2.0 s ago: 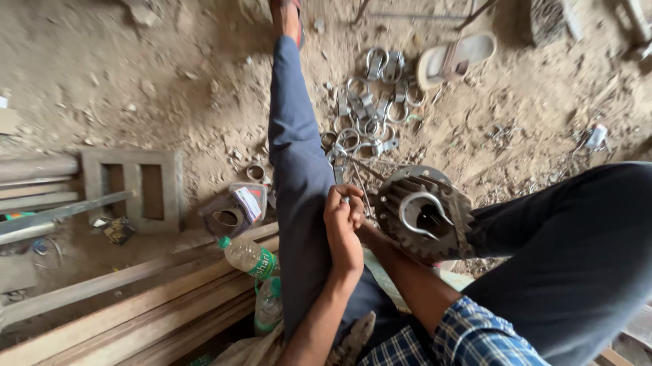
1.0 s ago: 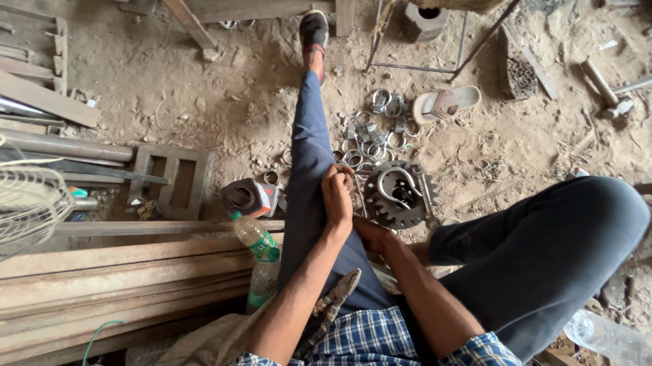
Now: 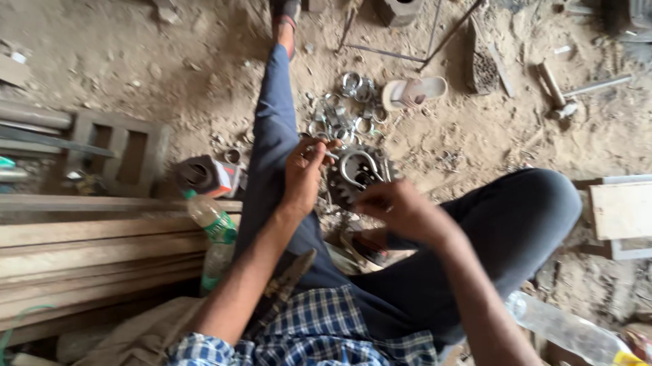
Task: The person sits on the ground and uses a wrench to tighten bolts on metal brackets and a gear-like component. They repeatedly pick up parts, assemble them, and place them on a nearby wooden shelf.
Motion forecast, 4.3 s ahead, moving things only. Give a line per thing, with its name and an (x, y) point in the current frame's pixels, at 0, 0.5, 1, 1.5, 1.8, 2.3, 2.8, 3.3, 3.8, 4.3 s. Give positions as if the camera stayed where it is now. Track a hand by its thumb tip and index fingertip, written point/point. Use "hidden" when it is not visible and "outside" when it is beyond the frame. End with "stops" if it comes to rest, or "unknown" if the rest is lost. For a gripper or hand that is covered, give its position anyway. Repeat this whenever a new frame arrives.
small silver bolt: (329, 155) (350, 163) (360, 172) (355, 169) (356, 168) (351, 164) (351, 163) (349, 162) (365, 157) (350, 156)
small metal nut: hidden (369, 178) (370, 174) (368, 175) (369, 171) hidden hidden hidden hidden (354, 166)
left hand: (323, 144)/(327, 144) (344, 159)/(347, 153) (354, 172)/(354, 165) (356, 172)/(354, 166) (354, 174)/(351, 160) (353, 168)/(348, 156) (351, 167)/(347, 155) (352, 166)/(345, 155) (369, 186)/(358, 145) (358, 172)/(332, 138)
right hand: (364, 211)/(360, 205) (373, 181)/(375, 170) (373, 181)/(375, 168) (370, 184)/(373, 171) (374, 176)/(373, 170) (374, 176)/(381, 151) (379, 176)/(375, 159) (371, 178)/(377, 155) (372, 176)/(374, 165) (362, 178)/(366, 158)

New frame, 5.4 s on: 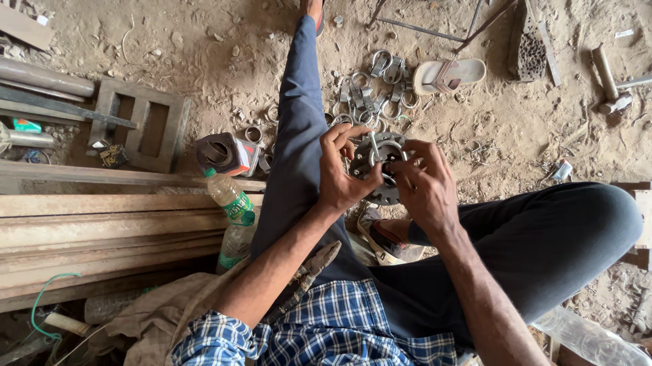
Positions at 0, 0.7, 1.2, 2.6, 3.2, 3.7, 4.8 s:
small metal nut: (376, 158) (373, 155) (372, 150) (373, 146) (374, 144) (378, 145) (381, 141)
left hand: (380, 162)/(348, 126) (376, 159)/(340, 127) (375, 159)/(342, 127) (382, 160)/(346, 128) (384, 163)/(350, 130) (388, 169)/(353, 133) (388, 168)/(364, 135)
right hand: (397, 170)/(393, 159) (403, 171)/(390, 152) (403, 174)/(388, 151) (411, 172)/(396, 136) (412, 172)/(393, 143) (415, 169)/(394, 145) (409, 160)/(401, 140)

